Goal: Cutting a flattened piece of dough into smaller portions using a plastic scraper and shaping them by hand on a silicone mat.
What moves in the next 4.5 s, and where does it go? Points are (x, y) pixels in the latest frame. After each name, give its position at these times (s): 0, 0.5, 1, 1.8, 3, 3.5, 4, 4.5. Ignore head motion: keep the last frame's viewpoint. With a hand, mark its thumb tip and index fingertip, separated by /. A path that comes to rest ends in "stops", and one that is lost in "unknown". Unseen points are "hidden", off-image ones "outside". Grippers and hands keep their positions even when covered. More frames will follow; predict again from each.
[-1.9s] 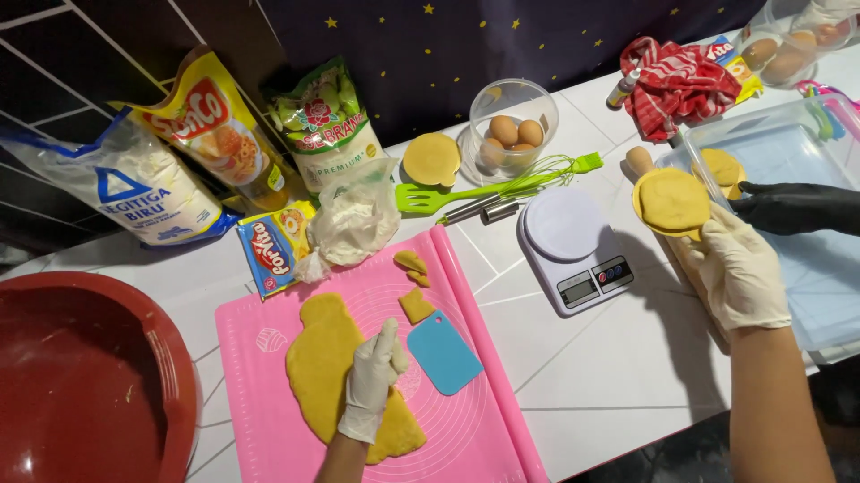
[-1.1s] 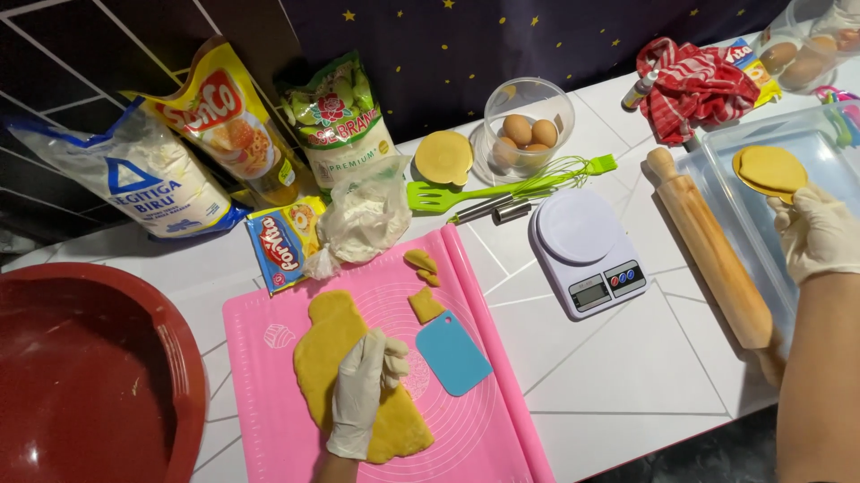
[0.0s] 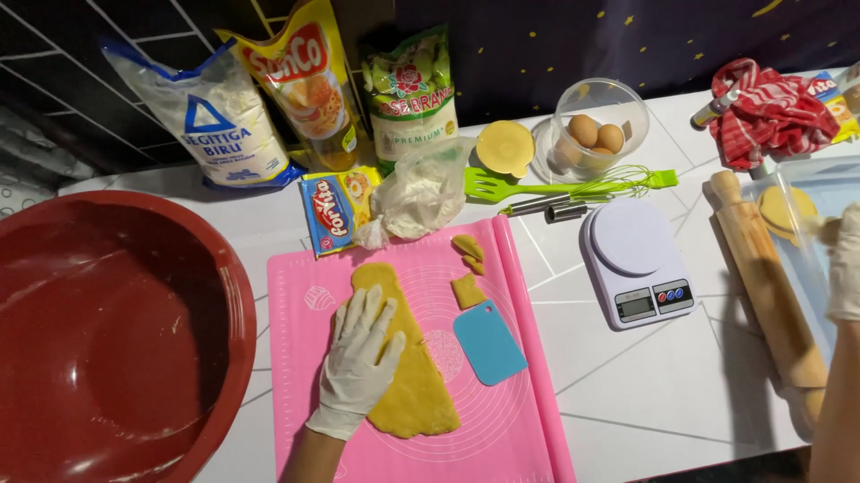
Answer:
blue plastic dough scraper: (489, 342) (491, 344) (475, 356) (412, 405) hidden (416, 396) (414, 391) (435, 347)
left hand: (398, 333)/(391, 303) (402, 348)/(379, 299) (399, 365)/(394, 321) (375, 372)/(376, 335) (380, 367)/(380, 331) (382, 368)/(380, 331) (380, 368)/(378, 331) (356, 361)/(345, 329)
right hand: (840, 206)/(802, 233) (480, 356)/(501, 293) (485, 369)/(486, 332) (448, 421)/(414, 389) (432, 408)/(399, 360) (460, 439)/(421, 390) (445, 413)/(419, 372) (455, 342)/(443, 334)

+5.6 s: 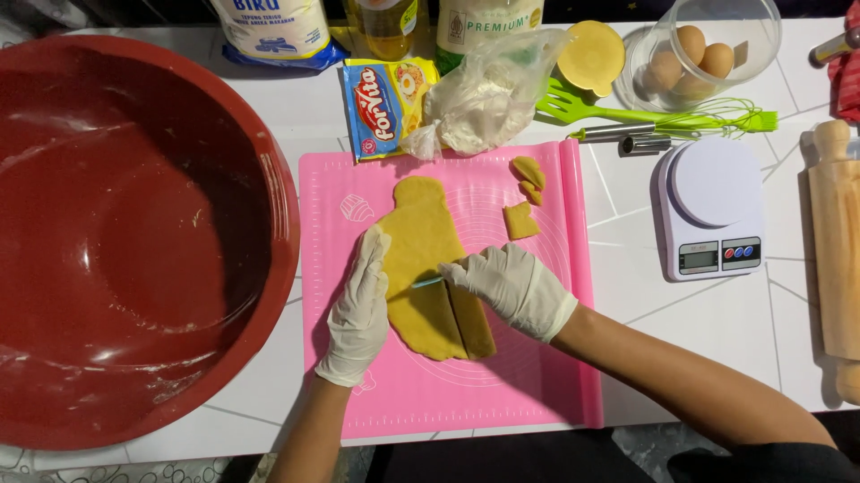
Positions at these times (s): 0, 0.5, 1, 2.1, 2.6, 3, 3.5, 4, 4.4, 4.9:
blue plastic dough scraper: (430, 282) (416, 289) (445, 280) (461, 310) (447, 296) (462, 333) (452, 319) (488, 297) (539, 258) (549, 261)
left hand: (381, 276)/(381, 243) (387, 279)/(386, 247) (387, 279)/(383, 242) (414, 283)/(403, 243) (415, 282)/(404, 242) (415, 284)/(404, 243) (412, 284)/(404, 244) (412, 283)/(405, 245) (408, 280)/(408, 246) (437, 280)/(438, 248)
right hand: (468, 282)/(450, 269) (446, 287)/(432, 271) (480, 284)/(469, 272) (480, 319)/(472, 288) (463, 308)/(457, 281) (481, 353)/(470, 325) (478, 348)/(456, 303) (512, 301)/(513, 269) (551, 266)/(560, 273) (477, 312)/(479, 264)

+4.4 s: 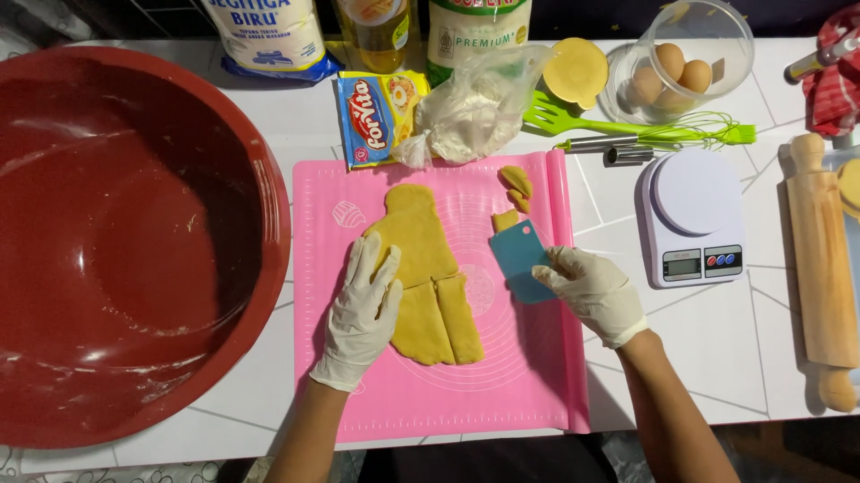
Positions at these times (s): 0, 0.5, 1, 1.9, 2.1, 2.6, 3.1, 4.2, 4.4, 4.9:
rectangular strip of dough: (458, 319) (458, 319) (460, 315) (499, 300) (503, 304) (501, 302) (503, 301) (489, 282) (490, 285) (492, 289)
left hand: (396, 284)/(396, 250) (424, 284)/(425, 253) (425, 285)/(421, 249) (471, 315)/(467, 289) (468, 301)/(464, 283) (475, 326)/(464, 275) (471, 321)/(462, 288) (429, 269)/(473, 262) (425, 267)/(477, 263) (429, 273)/(473, 273)
right hand: (537, 270)/(546, 278) (465, 316)/(467, 269) (446, 305)/(461, 282) (517, 303)/(515, 270) (516, 308)/(517, 278) (519, 327)/(523, 270) (516, 325)/(523, 292) (713, 288)/(716, 261) (703, 284)/(713, 253) (710, 261)/(703, 282)

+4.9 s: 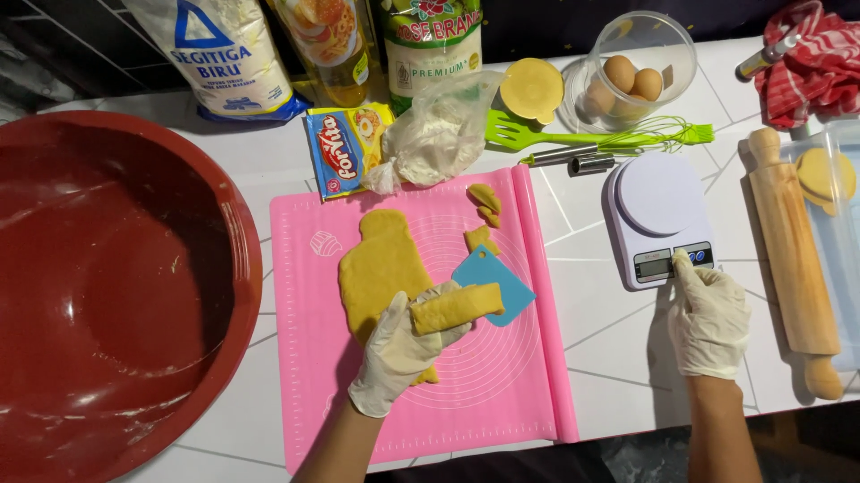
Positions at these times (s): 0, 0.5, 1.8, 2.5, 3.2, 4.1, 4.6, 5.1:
rectangular strip of dough: (457, 307) (479, 311) (633, 219) (659, 193) (661, 194) (663, 197) (635, 221) (473, 301)
left hand: (400, 296)/(443, 292) (444, 302)/(479, 290) (461, 282)/(485, 252) (419, 282)/(445, 255) (420, 283)/(446, 259) (418, 285)/(445, 262) (423, 295)/(436, 262) (444, 301)/(448, 279)
right hand: (677, 262)/(674, 284) (549, 305)/(535, 296) (669, 210)/(659, 201) (705, 178)/(705, 172) (785, 174)/(726, 193) (689, 193)/(698, 179) (650, 223)/(658, 190) (502, 279)/(498, 264)

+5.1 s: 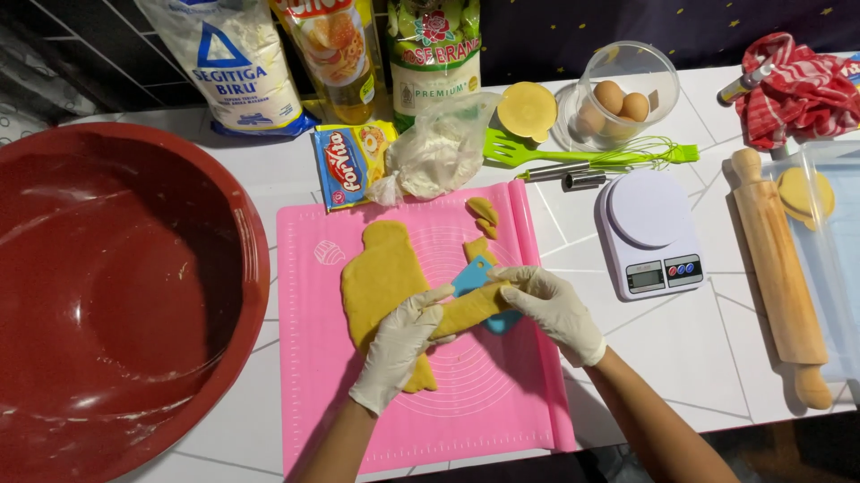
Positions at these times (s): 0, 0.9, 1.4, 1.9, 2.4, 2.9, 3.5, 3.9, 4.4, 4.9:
blue plastic dough scraper: (484, 288) (533, 287) (541, 292) (512, 308) (506, 308) (505, 307) (500, 308) (489, 293) (494, 307) (529, 279)
rectangular strip of dough: (470, 309) (449, 313) (464, 311) (468, 310) (465, 311) (466, 310) (464, 310) (464, 309) (462, 311) (459, 316)
left hand: (442, 308)/(446, 287) (425, 312)/(433, 297) (454, 304)/(451, 289) (458, 324)/(452, 295) (455, 324)/(450, 293) (455, 324)/(450, 293) (456, 324)/(450, 294) (458, 324)/(453, 293) (457, 329)/(452, 293) (448, 342)/(447, 307)
right hand: (499, 286)/(495, 273) (548, 282)/(546, 283) (546, 284)/(544, 278) (527, 322)/(527, 276) (522, 322)/(520, 281) (517, 325)/(516, 284) (513, 325)/(510, 286) (496, 320)/(495, 276) (503, 337)/(496, 291) (535, 278)/(536, 266)

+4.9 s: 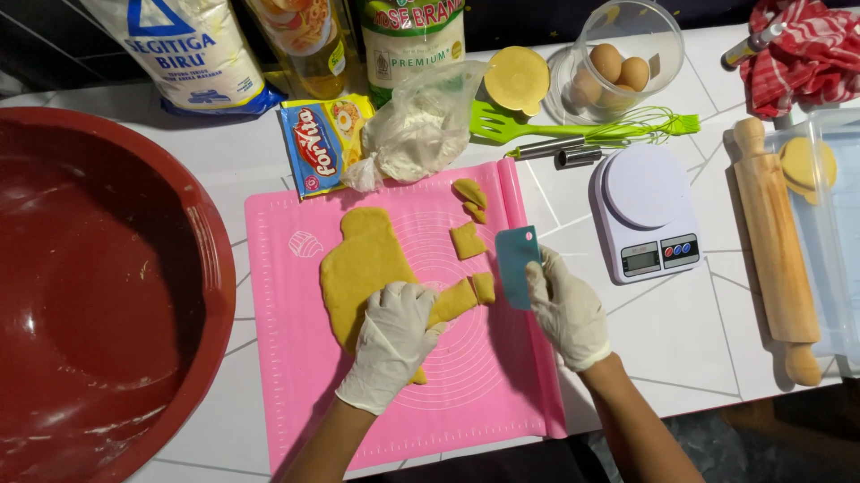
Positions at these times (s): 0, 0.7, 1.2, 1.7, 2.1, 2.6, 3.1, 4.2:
rectangular strip of dough: (447, 303) (459, 316) (469, 289) (593, 217) (636, 192) (648, 188) stops
left hand: (436, 332)/(434, 296) (455, 317)/(452, 317) (436, 297)/(445, 282) (431, 291)/(439, 279) (422, 290)/(432, 279) stops
right hand: (525, 266)/(526, 253) (497, 278)/(481, 277) (504, 282)/(487, 276) (634, 210)/(613, 203) (672, 178)/(669, 174) (710, 162)/(713, 170) (710, 168)/(703, 169) (688, 177)/(694, 174)

